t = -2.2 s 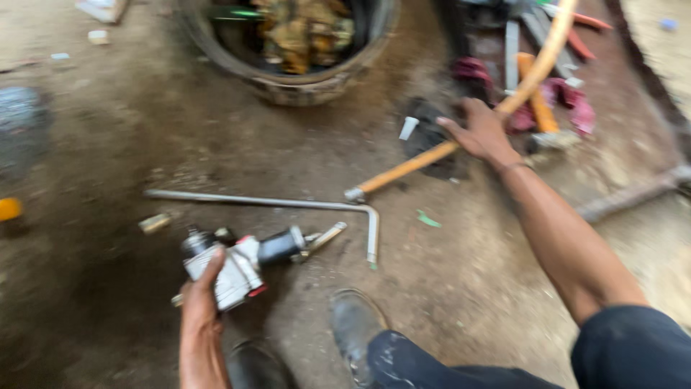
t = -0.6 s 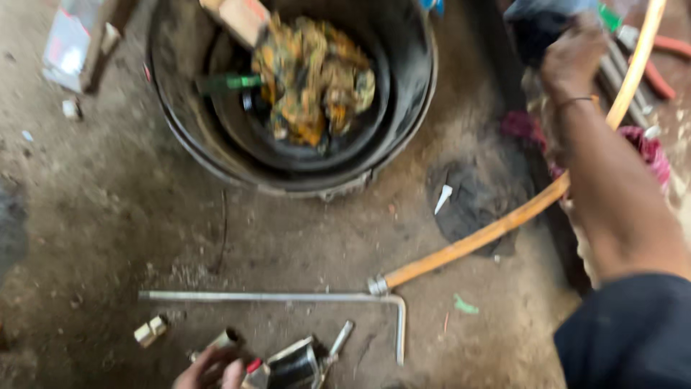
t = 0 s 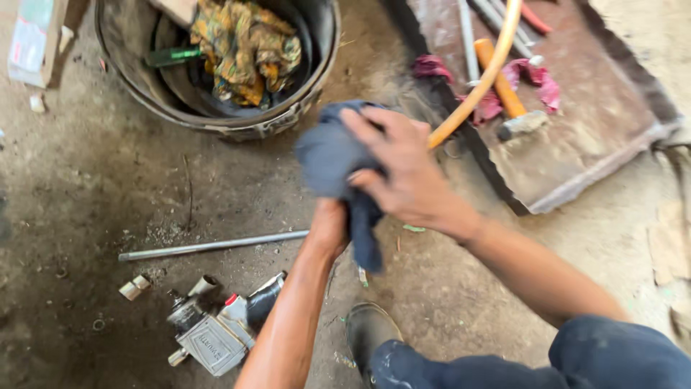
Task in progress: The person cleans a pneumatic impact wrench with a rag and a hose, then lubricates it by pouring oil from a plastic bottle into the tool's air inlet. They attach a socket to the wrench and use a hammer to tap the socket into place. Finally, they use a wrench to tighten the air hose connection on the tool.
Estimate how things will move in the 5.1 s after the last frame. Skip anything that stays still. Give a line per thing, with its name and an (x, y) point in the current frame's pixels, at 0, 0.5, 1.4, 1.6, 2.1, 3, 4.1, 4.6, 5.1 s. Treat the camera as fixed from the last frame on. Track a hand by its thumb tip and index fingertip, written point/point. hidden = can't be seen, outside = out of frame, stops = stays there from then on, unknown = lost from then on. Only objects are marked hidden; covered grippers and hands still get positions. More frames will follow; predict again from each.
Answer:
dark blue rag: (343, 168) (312, 232) (277, 281) (204, 249) (187, 194) (108, 172) outside (86, 241) (120, 255)
orange air hose: (472, 100) (472, 100) (403, 138) (360, 173) (363, 188) (375, 175) (387, 202) (381, 225) (379, 218)
left hand: (337, 164)/(364, 153) (290, 225)/(298, 207) (269, 341)/(267, 267) (240, 246)/(208, 229) (170, 187)/(96, 212) (36, 159)/(73, 155) outside (23, 220)/(6, 216) (51, 263)/(65, 246)
right hand: (354, 180)/(352, 119) (323, 251)/(336, 242) (303, 193)/(291, 170) (254, 235)/(244, 215) (229, 257)/(214, 235) (315, 281)/(296, 246) (322, 291)/(300, 254) (264, 288)/(270, 281) (282, 306)/(270, 294)

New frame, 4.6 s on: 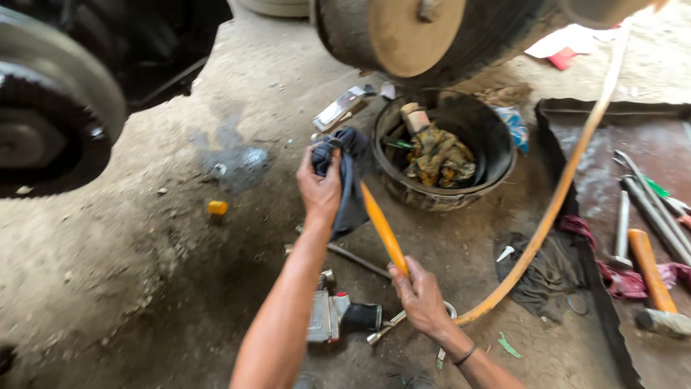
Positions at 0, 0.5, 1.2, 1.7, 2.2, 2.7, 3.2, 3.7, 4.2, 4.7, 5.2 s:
dark blue rag: (343, 176) (329, 203) (321, 202) (277, 214) (294, 235) (300, 236) (302, 242) (310, 231) (321, 195) (359, 165) (350, 179)
orange air hose: (491, 301) (494, 290) (496, 304) (512, 293) (561, 232) (584, 237) (594, 269) (599, 267) (572, 282) (535, 284) (538, 289)
left hand: (337, 151)/(331, 147) (307, 185)/(312, 183) (320, 177)/(310, 165) (263, 187)/(265, 186) (287, 206)/(284, 207) (296, 205)/(292, 208) (301, 206)/(297, 207) (308, 201)/(307, 201) (311, 161)/(304, 153) (365, 107)/(340, 103) (345, 147)/(335, 134)
right hand: (392, 270)/(393, 274) (402, 284)/(394, 276) (385, 288)/(390, 279) (423, 274)/(426, 255) (456, 98)/(456, 91) (475, 63)/(479, 48) (473, 81)/(488, 52) (468, 96)/(487, 61) (456, 200)/(470, 154) (393, 244)/(394, 217) (425, 271)/(427, 223)

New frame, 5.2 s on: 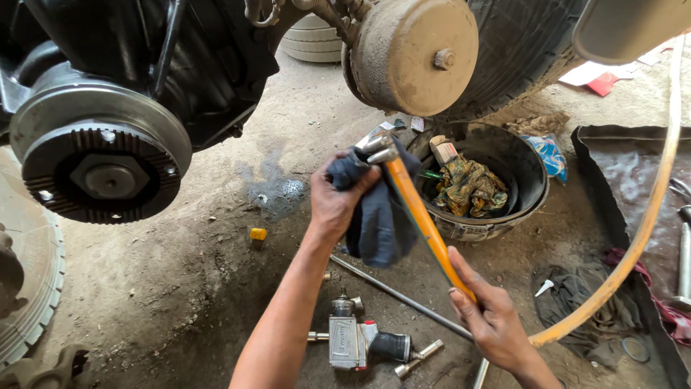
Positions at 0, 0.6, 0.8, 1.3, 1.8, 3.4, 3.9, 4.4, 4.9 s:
silver pneumatic impact wrench: (355, 340) (355, 340) (355, 340) (355, 340) (355, 340) (341, 341) (380, 320) (417, 299) (453, 330)
dark blue rag: (380, 205) (341, 156) (353, 222) (296, 227) (567, 307) outside stops
orange air hose: (572, 321) (572, 331) (568, 337) (589, 359) (640, 388) (600, 372) (628, 370) (653, 368) (653, 368)
left hand: (372, 178)/(364, 166) (369, 184)/(361, 137) (375, 209)/(376, 194) (318, 199)/(308, 199) (551, 307)/(553, 284) (346, 322)/(354, 317) (424, 298)/(427, 295) (400, 309)/(409, 302) (444, 327)/(457, 321)
right hand: (453, 297)/(454, 249) (438, 306)/(435, 261) (430, 331)/(417, 288) (478, 347)/(467, 304) (680, 365)/(677, 386) (516, 378)/(494, 349) unknown

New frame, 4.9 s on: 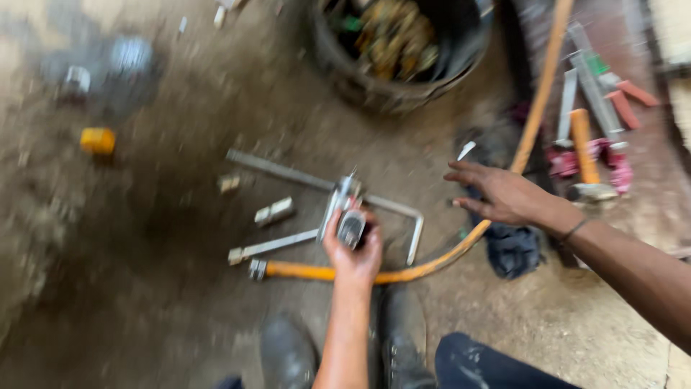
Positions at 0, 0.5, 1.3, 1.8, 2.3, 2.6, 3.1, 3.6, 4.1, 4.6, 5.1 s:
silver pneumatic impact wrench: (347, 214) (320, 212) (339, 191) (344, 189) (366, 179) (388, 160) (383, 162) stops
left hand: (336, 210)/(348, 200) (307, 225)/(340, 222) (348, 200)/(340, 191) (353, 197)/(347, 187) (384, 177)/(367, 169) (405, 162)/(383, 146) (396, 174)/(384, 152) (397, 168)/(381, 150) (398, 169)/(379, 150) (398, 172)/(379, 153) (394, 173)/(371, 153)
right hand: (458, 202)/(451, 175) (401, 227)/(395, 209) (415, 232)/(407, 217) (416, 239)/(407, 224) (437, 234)/(427, 216) (427, 234)/(417, 217) (425, 235)/(417, 217) (458, 191)/(456, 182) (455, 195)/(452, 184) (532, 141)/(532, 142) (682, 110)/(670, 112)

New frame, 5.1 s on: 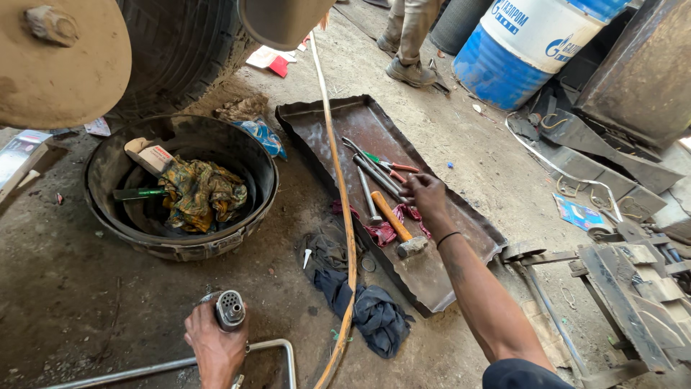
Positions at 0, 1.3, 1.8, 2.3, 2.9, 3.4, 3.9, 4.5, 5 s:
silver pneumatic impact wrench: (225, 309) (227, 313) (227, 311) (229, 303) (229, 304) (236, 301) (238, 299) (240, 299) (244, 296)
plastic oil bottle with green cap: hidden hidden (562, 38) (394, 187) (307, 266) (302, 259) (291, 257) stops
right hand: (410, 176)/(407, 178) (551, 30)/(546, 46) outside (381, 219)/(402, 160) (327, 298)/(291, 244) (327, 285)/(292, 236) (320, 274)/(276, 231) (321, 271)/(270, 234) (322, 269)/(271, 231)

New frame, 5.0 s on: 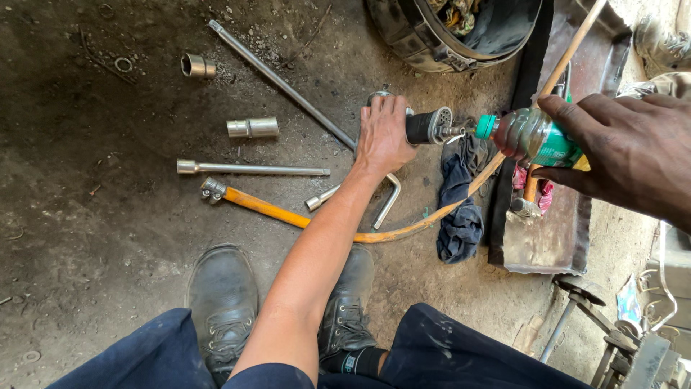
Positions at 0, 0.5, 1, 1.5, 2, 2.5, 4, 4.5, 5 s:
right hand: (546, 181)/(547, 102) (547, 179)/(551, 102) (551, 183)/(551, 101) (552, 184)/(554, 103) (551, 183)/(553, 103) (550, 182)/(552, 104) (553, 179)/(549, 104) (560, 181)/(554, 105) (561, 181)/(553, 105)

